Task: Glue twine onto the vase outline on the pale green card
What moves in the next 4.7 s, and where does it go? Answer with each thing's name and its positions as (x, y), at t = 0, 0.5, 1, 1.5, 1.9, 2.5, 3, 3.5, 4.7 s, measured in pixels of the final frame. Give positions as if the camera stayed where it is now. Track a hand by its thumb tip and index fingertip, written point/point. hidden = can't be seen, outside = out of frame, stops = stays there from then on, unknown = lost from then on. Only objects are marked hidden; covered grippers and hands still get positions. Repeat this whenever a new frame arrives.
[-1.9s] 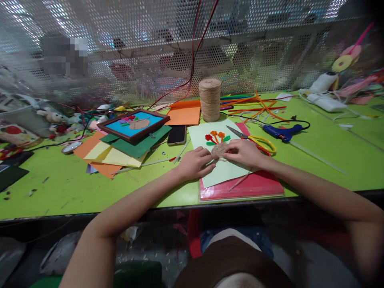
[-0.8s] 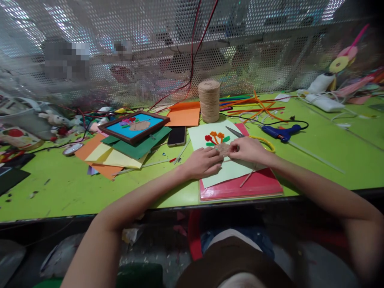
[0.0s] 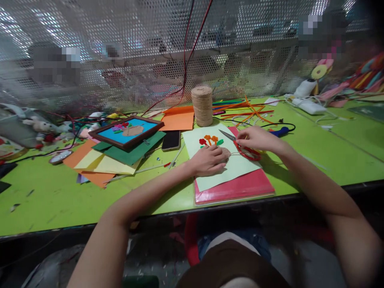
scissors with red and yellow handles: (241, 146) (243, 145) (268, 103) (299, 124) (275, 163) (265, 162) (262, 158) (250, 123) (256, 120)
left hand: (227, 166)/(227, 158) (228, 165)/(229, 158) (229, 165)/(230, 157) (224, 153)/(222, 152) (224, 155)/(219, 152) (223, 152)/(219, 155) (223, 151)/(218, 153) (223, 152)/(217, 151) (221, 152)/(217, 150)
right hand: (238, 143)/(237, 145) (246, 148)/(252, 147) (265, 109)/(274, 104) (286, 126)/(289, 122) (278, 170)/(276, 161) (269, 167)/(267, 160) (273, 162)/(276, 162) (268, 118)/(232, 132) (247, 113)/(244, 125)

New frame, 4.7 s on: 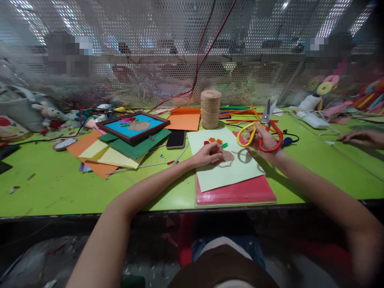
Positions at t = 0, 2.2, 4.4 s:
scissors with red and yellow handles: (263, 128) (228, 139) (228, 139)
blue hot glue gun: (286, 142) (246, 146) (242, 152)
left hand: (225, 155)/(221, 153) (216, 142)/(210, 143) (222, 148)/(210, 144)
right hand: (254, 120)/(250, 132) (243, 155)/(240, 149) (243, 163)/(243, 158)

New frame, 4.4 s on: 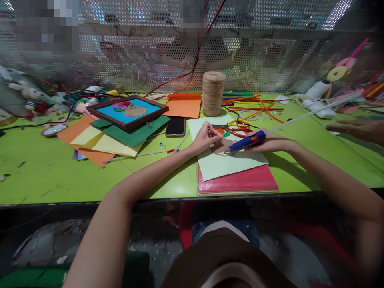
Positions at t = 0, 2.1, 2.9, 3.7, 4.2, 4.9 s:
blue hot glue gun: (249, 141) hidden (258, 136) (272, 129) (272, 132) hidden
left hand: (225, 136)/(212, 132) (225, 129)/(216, 134) (227, 130)/(217, 135) (227, 135)/(221, 133) (223, 129)/(220, 129) (219, 129)/(218, 125)

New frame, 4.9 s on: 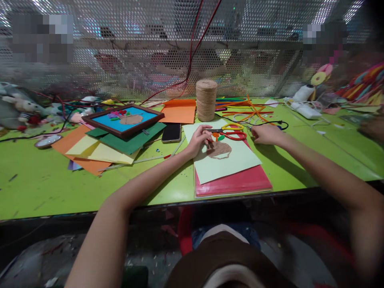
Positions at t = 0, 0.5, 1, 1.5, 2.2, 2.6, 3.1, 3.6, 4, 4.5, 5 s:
short piece of jute twine: hidden (244, 134) (229, 138) (225, 141) (215, 151) (214, 155) (215, 156) (215, 156) (218, 155) (221, 156) (225, 155)
left hand: (214, 133)/(212, 129) (219, 140)/(218, 128) (221, 139)/(218, 146) (222, 141)/(219, 139) (208, 150)/(209, 149) (208, 158)/(212, 157) (210, 161)/(214, 159) (211, 162)/(213, 159) (213, 162)/(211, 160) (215, 162)/(216, 159) (219, 159)/(220, 157)
right hand: (256, 141)/(254, 137) (244, 139)/(244, 133) (241, 142)/(238, 141) (232, 140)/(229, 132) (220, 146)/(218, 146) (217, 153)/(215, 154) (217, 155)/(215, 156) (217, 154)/(215, 154) (222, 151)/(225, 151) (222, 152)/(225, 152) (225, 151)/(228, 151)

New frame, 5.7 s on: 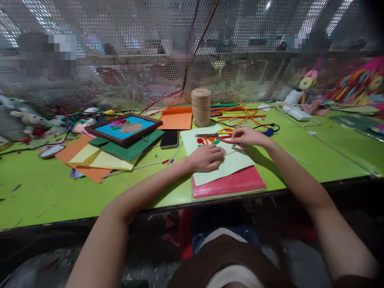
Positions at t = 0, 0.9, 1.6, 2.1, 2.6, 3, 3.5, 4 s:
scissors with red and yellow handles: (219, 135) (219, 135) (224, 131) (248, 130) (265, 168) (257, 166) (258, 164) (254, 161)
left hand: (221, 161)/(222, 157) (223, 159)/(225, 157) (223, 153)/(218, 154) (218, 150)/(219, 149) (217, 147)/(217, 147) (217, 144)/(216, 146) (215, 145)/(215, 145) (216, 143)/(218, 138)
right hand: (230, 144)/(232, 144) (226, 134)/(224, 133) (229, 134)/(228, 128) (245, 139)/(250, 136) (269, 174)/(267, 166) (262, 173)/(262, 163) (263, 171)/(266, 164) (259, 169)/(259, 162)

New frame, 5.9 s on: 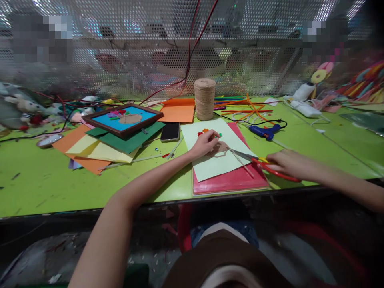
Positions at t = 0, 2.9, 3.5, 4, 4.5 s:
scissors with red and yellow handles: (259, 162) (233, 129) stops
blue hot glue gun: (265, 131) hidden (233, 144) (238, 142) (242, 141)
left hand: (217, 139)/(219, 139) (214, 130)/(210, 133) (215, 132)/(212, 130) stops

